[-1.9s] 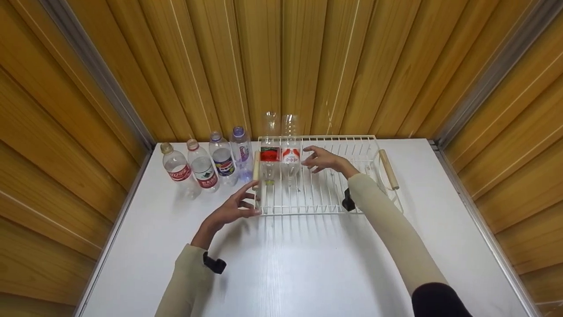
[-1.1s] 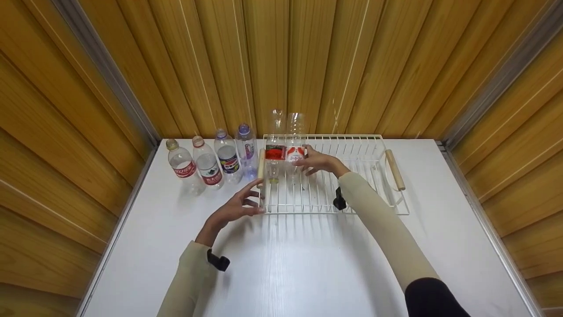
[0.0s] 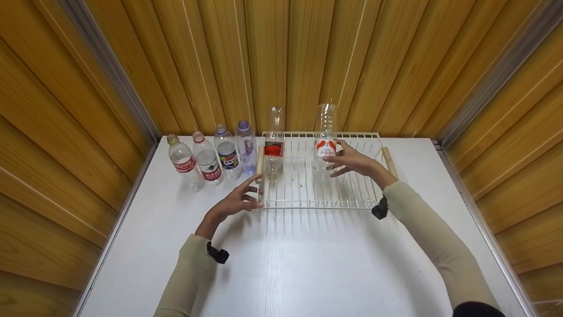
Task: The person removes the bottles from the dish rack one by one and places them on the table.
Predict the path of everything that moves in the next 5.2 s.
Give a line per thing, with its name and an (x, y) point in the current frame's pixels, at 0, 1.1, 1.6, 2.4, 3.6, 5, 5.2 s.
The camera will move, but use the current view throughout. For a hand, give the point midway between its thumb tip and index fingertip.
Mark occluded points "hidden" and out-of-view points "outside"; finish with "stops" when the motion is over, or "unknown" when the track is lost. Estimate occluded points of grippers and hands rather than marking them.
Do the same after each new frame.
clear bottle with white and red label: (326, 143) (341, 148) (330, 161) (331, 169) (327, 186) (315, 194) (313, 193)
left hand: (266, 192) (266, 192) (267, 191) (266, 192) (264, 181) (298, 198) (296, 196)
right hand: (333, 152) (356, 166) (355, 171) (359, 174) (356, 183) (345, 191) (348, 189)

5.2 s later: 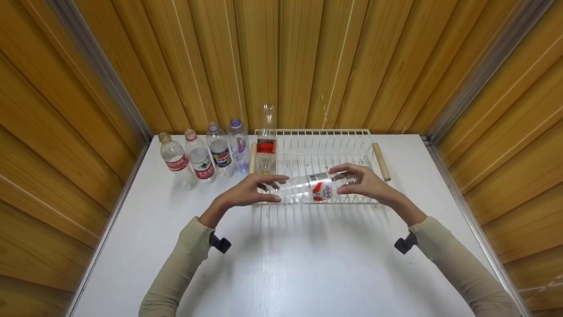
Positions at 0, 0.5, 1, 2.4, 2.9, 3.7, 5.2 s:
clear bottle with white and red label: (305, 188) (285, 175) (260, 165) (232, 164) (217, 166) (171, 182) (156, 172)
left hand: (289, 192) (268, 184) (245, 178) (235, 190) (222, 191) (183, 198) (163, 191)
right hand: (339, 185) (363, 170) (382, 167) (392, 171) stops

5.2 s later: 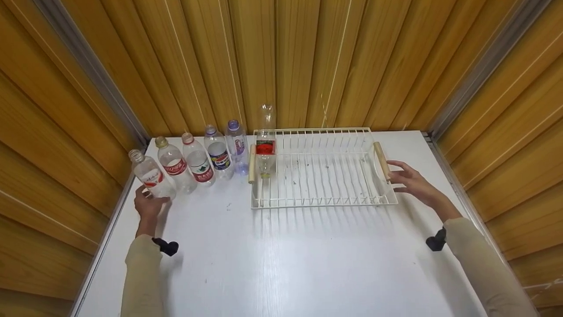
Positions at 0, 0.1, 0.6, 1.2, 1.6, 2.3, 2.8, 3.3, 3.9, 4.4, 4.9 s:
left hand: (161, 196) (161, 195) (163, 193) (164, 193) (159, 194) (173, 209) (213, 196) (243, 192) (258, 191) stops
right hand: (393, 171) (393, 171) (394, 170) (393, 171) (393, 171) (393, 171) (394, 171) (394, 170) (394, 170) (394, 170) (382, 147)

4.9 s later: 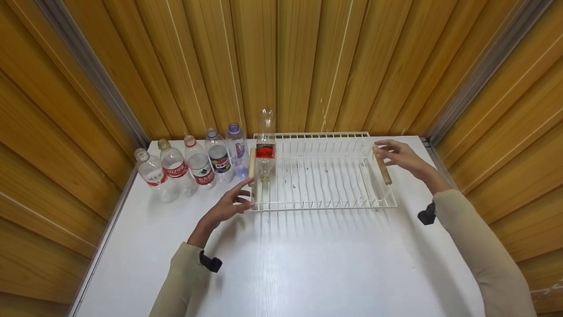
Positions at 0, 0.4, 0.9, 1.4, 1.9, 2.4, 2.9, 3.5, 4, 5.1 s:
clear bottle with red label and yellow neck ring: (265, 147) (265, 147) (265, 147) (265, 147) (265, 147) (278, 145) (299, 144) (325, 153) (327, 157) (310, 186)
right hand: (381, 151) (335, 147) (296, 154) (275, 155) (269, 159) (282, 157) (304, 158) (331, 170) (340, 171) (340, 183)

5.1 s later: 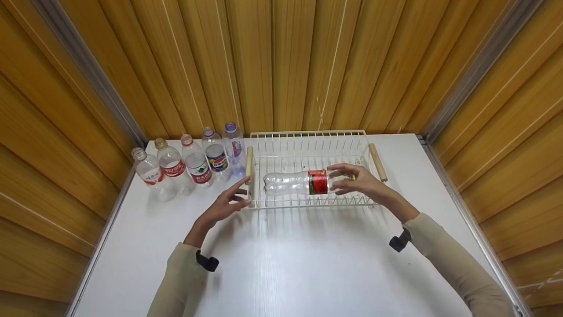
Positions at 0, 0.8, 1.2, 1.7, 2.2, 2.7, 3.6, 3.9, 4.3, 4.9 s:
clear bottle with red label and yellow neck ring: (305, 182) (304, 190) (301, 196) (298, 200) (285, 197) (252, 182) (203, 172) (194, 174) (175, 177) (147, 192)
left hand: (254, 192) (261, 189) (278, 204) (280, 208) (265, 206) (235, 199) (218, 200) (210, 198) (197, 198) (168, 209)
right hand: (335, 180) (334, 187) (331, 194) (332, 196) (358, 175) (386, 163) (386, 170) stops

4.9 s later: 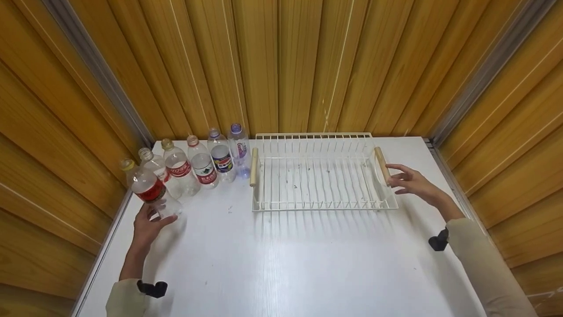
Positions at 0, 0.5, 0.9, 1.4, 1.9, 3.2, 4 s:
clear bottle with red label and yellow neck ring: (152, 192) (142, 195) (139, 198) (134, 191) (135, 186) stops
left hand: (173, 209) (158, 212) (152, 211) (149, 206) (148, 201) (148, 207) (164, 218)

